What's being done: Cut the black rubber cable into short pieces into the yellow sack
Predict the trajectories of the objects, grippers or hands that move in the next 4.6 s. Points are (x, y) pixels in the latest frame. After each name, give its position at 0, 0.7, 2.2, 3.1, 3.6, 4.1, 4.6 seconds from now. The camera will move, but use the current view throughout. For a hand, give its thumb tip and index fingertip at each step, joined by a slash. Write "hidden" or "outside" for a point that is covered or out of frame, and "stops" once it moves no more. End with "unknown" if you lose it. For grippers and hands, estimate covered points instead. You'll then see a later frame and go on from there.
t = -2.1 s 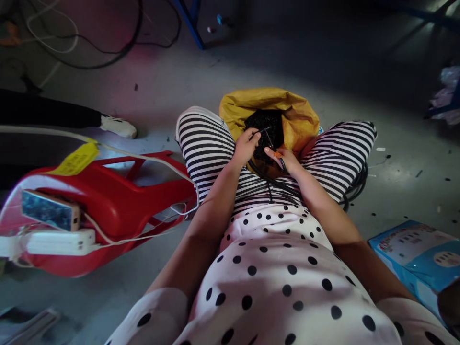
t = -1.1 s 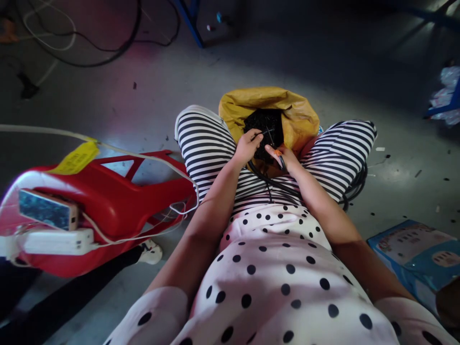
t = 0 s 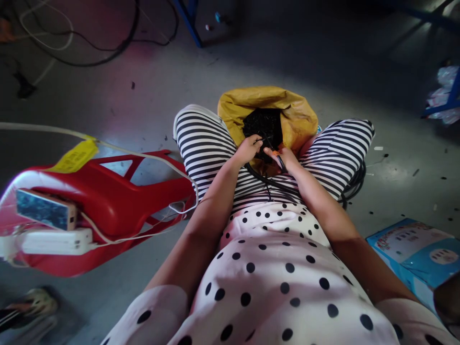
left hand: (261, 142)/(263, 145) (260, 142)/(261, 145) (247, 118)/(245, 122) (260, 131)/(258, 131) (262, 132)/(259, 133) (261, 133)/(260, 133) (263, 142)/(267, 141)

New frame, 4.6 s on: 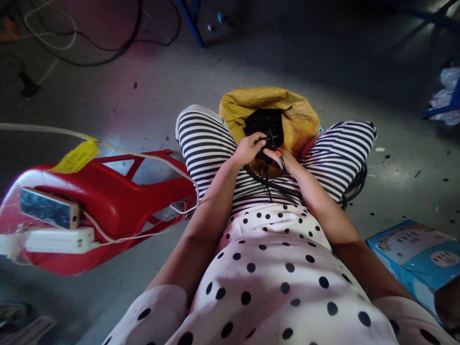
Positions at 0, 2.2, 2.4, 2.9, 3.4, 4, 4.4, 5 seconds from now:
left hand: (264, 143)/(268, 141) (257, 127)/(255, 128) (260, 130)/(258, 132) (262, 131)/(260, 134) (263, 134)/(262, 136) (261, 136)/(263, 137) (262, 136)/(263, 137) (262, 139)/(264, 140)

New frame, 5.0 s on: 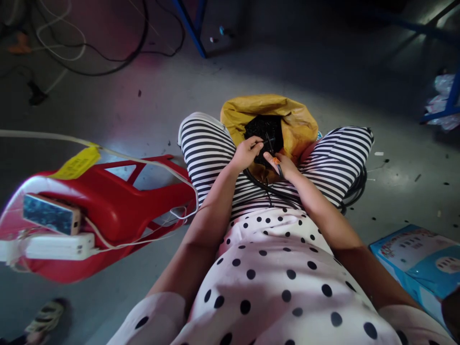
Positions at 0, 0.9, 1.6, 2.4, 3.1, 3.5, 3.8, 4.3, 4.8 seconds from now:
black scissors with orange trim: (274, 156) (278, 153) (275, 155) (277, 152) (282, 127) (292, 120) (288, 121) (287, 120) (280, 126)
long black rubber cable: (249, 174) (248, 170) (245, 170) (245, 168) (241, 149) (257, 157) (265, 158) (260, 155) (252, 152)
left hand: (262, 145)/(264, 145) (256, 141)/(257, 142) (251, 133)/(244, 137) (251, 130)/(244, 135) (266, 142)/(250, 147) (279, 153)/(271, 147) (279, 159)/(272, 149) (280, 157)/(273, 144) (284, 158)/(258, 151)
right hand: (261, 153)/(269, 165) (266, 147)/(273, 162) (276, 154)/(268, 170) (296, 155)/(270, 173) (264, 135)/(273, 139) (275, 125)/(282, 129) (275, 124)/(280, 129) (277, 121)/(281, 127) (268, 131)/(273, 131)

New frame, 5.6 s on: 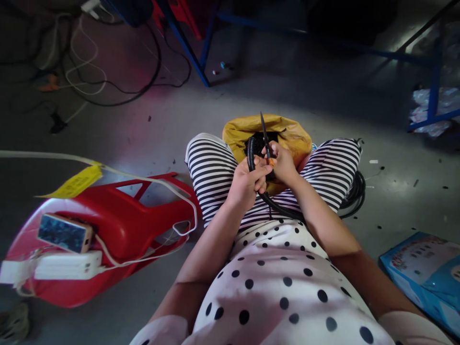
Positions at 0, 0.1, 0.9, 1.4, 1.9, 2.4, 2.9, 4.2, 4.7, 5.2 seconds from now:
black scissors with orange trim: (267, 146) (266, 148) (258, 174) (272, 182) (306, 186) (293, 186) (282, 182) (247, 176) (251, 175) (252, 175)
long black rubber cable: (252, 165) (254, 162) (253, 163) (270, 158) (304, 219) (287, 223) (284, 225) (252, 199) (256, 197) (255, 196)
left hand: (277, 167)/(257, 163) (278, 166)/(258, 163) (270, 162)/(258, 163) (282, 163)/(270, 171) (316, 167)/(297, 174) (298, 164)/(285, 172) (285, 158)/(277, 169) (244, 161)/(236, 175) (253, 157)/(245, 170) (253, 156)/(244, 172)
right hand: (260, 157)/(265, 155) (261, 159)/(264, 157) (250, 183)/(253, 179) (276, 200)/(270, 189) (321, 218)/(317, 221) (315, 227)/(308, 239) (312, 230)/(313, 238) unknown

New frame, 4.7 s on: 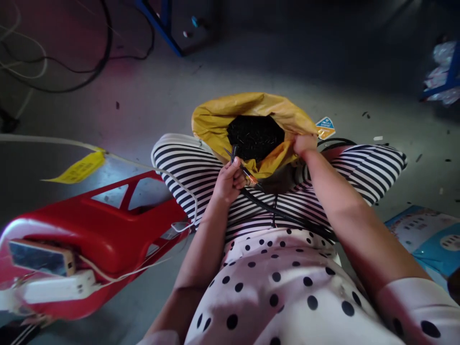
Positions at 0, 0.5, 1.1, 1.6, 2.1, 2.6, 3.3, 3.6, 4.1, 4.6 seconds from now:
black scissors with orange trim: (244, 172) (245, 173) (247, 168) (240, 177) (238, 174) (246, 172) (248, 174) (249, 175) (250, 173) (263, 177)
long black rubber cable: (252, 197) (251, 196) (253, 196) (243, 201) (241, 197) (249, 197) (249, 199) (248, 199) (254, 201) (261, 202)
yellow woven sack: hidden (256, 133) (261, 129) (264, 125) (266, 122) (269, 118) (264, 120) (256, 125) (265, 131) (267, 127)
left hand: (244, 152)/(237, 167) (243, 151)/(236, 168) (247, 153)/(239, 167) (233, 163)/(234, 174) (228, 158)/(232, 170) (238, 158)/(239, 170) (242, 158)/(243, 168) (242, 159)/(242, 169) (246, 159)/(241, 169) (265, 154)/(257, 161)

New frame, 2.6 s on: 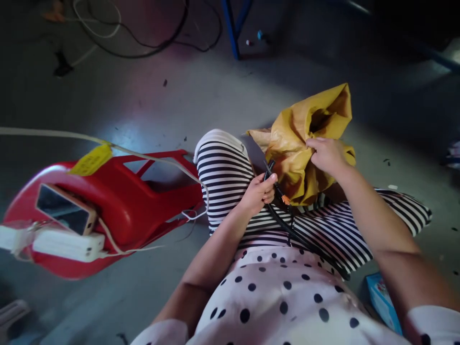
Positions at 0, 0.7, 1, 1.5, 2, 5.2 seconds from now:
black scissors with orange trim: (278, 190) (278, 191) (278, 192) (279, 191) (293, 199) (286, 187)
long black rubber cable: (275, 215) (273, 216) (272, 215) (275, 218) (286, 223) (285, 173)
yellow woven sack: (305, 144) (301, 144) (288, 144) (294, 152) (298, 152) (298, 152)
left hand: (279, 176)/(268, 184) (280, 177)/(272, 183) (281, 178)/(270, 184) (284, 179)/(269, 184) (309, 182)/(291, 182) (286, 168)/(290, 175)
right hand: (314, 154)/(305, 154) (311, 149)/(302, 148) (303, 156)/(291, 143) (320, 182)/(328, 178) (287, 213)/(291, 201) (311, 200)/(307, 195)

